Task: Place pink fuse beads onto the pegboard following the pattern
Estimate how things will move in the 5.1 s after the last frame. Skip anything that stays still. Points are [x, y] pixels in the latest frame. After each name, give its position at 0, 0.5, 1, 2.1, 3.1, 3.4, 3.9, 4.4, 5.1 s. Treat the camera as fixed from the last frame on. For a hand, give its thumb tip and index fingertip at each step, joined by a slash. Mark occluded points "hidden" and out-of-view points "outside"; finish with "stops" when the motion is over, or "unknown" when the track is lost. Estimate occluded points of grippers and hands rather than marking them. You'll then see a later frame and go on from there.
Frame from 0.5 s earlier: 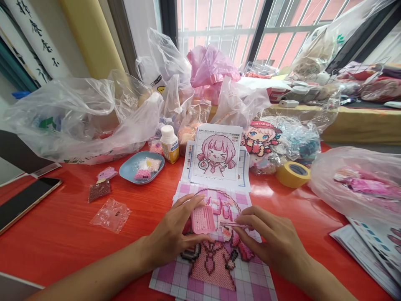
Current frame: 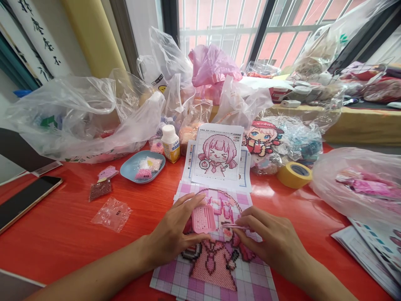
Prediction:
small pink ridged bead tray: [203, 219] [203, 220] [205, 224] [209, 233] [203, 218] [202, 218] [203, 218] [204, 222] [206, 225]
thin pink bead tweezers: [237, 227] [237, 227] [236, 225] [229, 231] [237, 227] stops
left hand: [211, 239]/[206, 194] [211, 240]/[206, 195] [211, 246]/[208, 201] [213, 264]/[214, 210] [210, 238]/[205, 194] [210, 238]/[205, 194] [210, 239]/[206, 195] [212, 243]/[208, 197] [212, 250]/[210, 204]
right hand: [237, 226]/[239, 227] [236, 226]/[238, 227] [237, 226]/[238, 223] [237, 233]/[229, 227] [238, 226]/[240, 227] [238, 226]/[240, 228] [237, 226]/[238, 227] [238, 227]/[239, 225] [239, 229]/[235, 224]

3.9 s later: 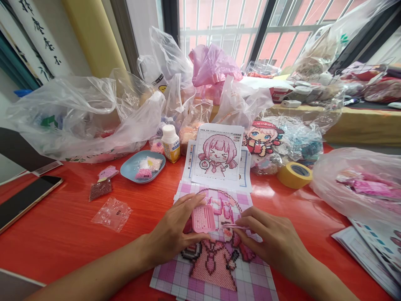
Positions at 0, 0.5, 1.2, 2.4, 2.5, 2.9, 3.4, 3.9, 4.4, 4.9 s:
small pink ridged bead tray: [203, 218] [204, 222] [207, 225] [204, 221] [204, 220] [204, 220] [204, 220] [206, 224] [207, 226] [209, 229]
thin pink bead tweezers: [237, 227] [237, 225] [235, 227] [236, 225] [237, 226] [238, 228] [237, 228] [236, 229] [235, 228] [230, 232]
left hand: [210, 239]/[206, 195] [212, 243]/[208, 197] [212, 250]/[210, 204] [212, 242]/[207, 196] [212, 242]/[207, 195] [211, 241]/[207, 196] [212, 242]/[207, 195] [212, 246]/[209, 199] [213, 252]/[213, 204] [214, 259]/[214, 205]
right hand: [237, 226]/[238, 227] [239, 227]/[239, 225] [239, 229]/[235, 224] [239, 227]/[239, 225] [238, 226]/[240, 226] [237, 227]/[240, 228] [236, 227]/[238, 227] [236, 229]/[236, 226] [237, 230]/[234, 226] [235, 233]/[227, 226]

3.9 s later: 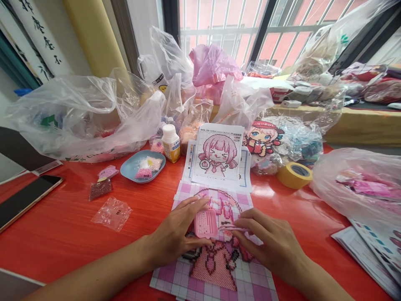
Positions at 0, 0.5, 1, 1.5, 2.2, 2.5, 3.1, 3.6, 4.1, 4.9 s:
left hand: [212, 246]/[209, 199] [213, 252]/[213, 204] [214, 259]/[214, 205] [215, 261]/[214, 207] [211, 241]/[208, 197] [210, 237]/[206, 195] [210, 237]/[206, 193] [210, 237]/[205, 194] [213, 243]/[208, 196] [215, 257]/[215, 205]
right hand: [236, 229]/[236, 226] [237, 230]/[234, 225] [235, 233]/[227, 226] [234, 234]/[227, 228] [240, 225]/[239, 224] [238, 228]/[241, 230] [237, 228]/[240, 229] [236, 228]/[240, 229] [238, 227]/[239, 225] [235, 234]/[226, 228]

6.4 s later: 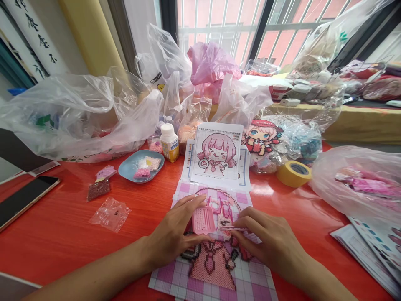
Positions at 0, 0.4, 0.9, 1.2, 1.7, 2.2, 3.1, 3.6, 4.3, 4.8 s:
small pink ridged bead tray: [203, 221] [204, 222] [204, 222] [205, 224] [207, 228] [206, 225] [204, 223] [204, 223] [207, 227] [207, 227]
left hand: [210, 241]/[206, 197] [211, 243]/[207, 197] [212, 243]/[208, 197] [211, 246]/[210, 201] [213, 255]/[213, 206] [211, 246]/[210, 201] [210, 243]/[207, 198] [210, 243]/[207, 198] [212, 251]/[212, 205] [212, 250]/[212, 205]
right hand: [235, 227]/[237, 229] [235, 227]/[237, 226] [235, 226]/[237, 228] [236, 228]/[234, 225] [232, 234]/[225, 229] [240, 225]/[237, 224] [235, 227]/[239, 229] [235, 228]/[238, 229] [232, 236]/[224, 229] [236, 231]/[230, 227]

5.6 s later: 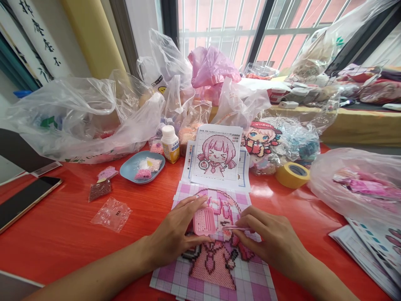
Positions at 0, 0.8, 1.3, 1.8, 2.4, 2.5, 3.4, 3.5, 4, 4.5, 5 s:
thin pink bead tweezers: [237, 228] [237, 228] [229, 234] [229, 234] [229, 233] [229, 233] [237, 227] [237, 228] [237, 230] [237, 229] [229, 233]
left hand: [211, 242]/[207, 196] [211, 243]/[208, 199] [212, 249]/[211, 205] [213, 250]/[212, 207] [212, 251]/[212, 207] [212, 251]/[212, 206] [212, 242]/[208, 196] [211, 241]/[207, 196] [211, 241]/[206, 195] [211, 243]/[207, 197] [211, 251]/[211, 205]
right hand: [236, 228]/[241, 229] [236, 227]/[239, 229] [232, 237]/[224, 231] [232, 237]/[225, 231] [233, 236]/[224, 231] [232, 237]/[225, 232] [238, 228]/[240, 228] [237, 229]/[241, 230] [236, 230]/[241, 230] [236, 229]/[239, 229] [233, 236]/[224, 230]

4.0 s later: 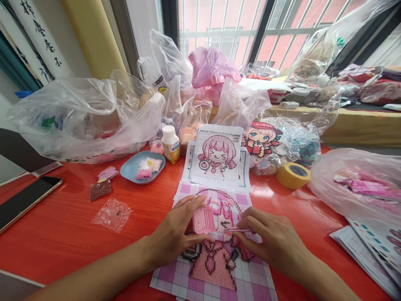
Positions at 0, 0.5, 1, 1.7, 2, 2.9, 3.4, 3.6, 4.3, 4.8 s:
small pink ridged bead tray: [203, 221] [204, 222] [207, 226] [208, 226] [207, 226] [203, 221] [203, 221] [204, 221] [208, 230] [210, 236]
thin pink bead tweezers: [237, 230] [237, 229] [229, 233] [229, 232] [234, 229] [238, 231] [238, 231] [238, 231] [231, 230] [230, 226]
left hand: [211, 241]/[207, 196] [211, 244]/[208, 198] [212, 252]/[211, 205] [212, 253]/[212, 206] [211, 248]/[211, 205] [210, 239]/[206, 197] [211, 240]/[208, 198] [212, 241]/[209, 197] [215, 256]/[214, 205] [215, 265]/[218, 212]
right hand: [237, 230]/[241, 231] [237, 229]/[239, 230] [234, 236]/[225, 230] [235, 234]/[227, 230] [237, 231]/[235, 229] [236, 231]/[244, 232] [234, 230]/[242, 231] [234, 231]/[241, 230] [237, 232]/[227, 225] [237, 228]/[227, 222]

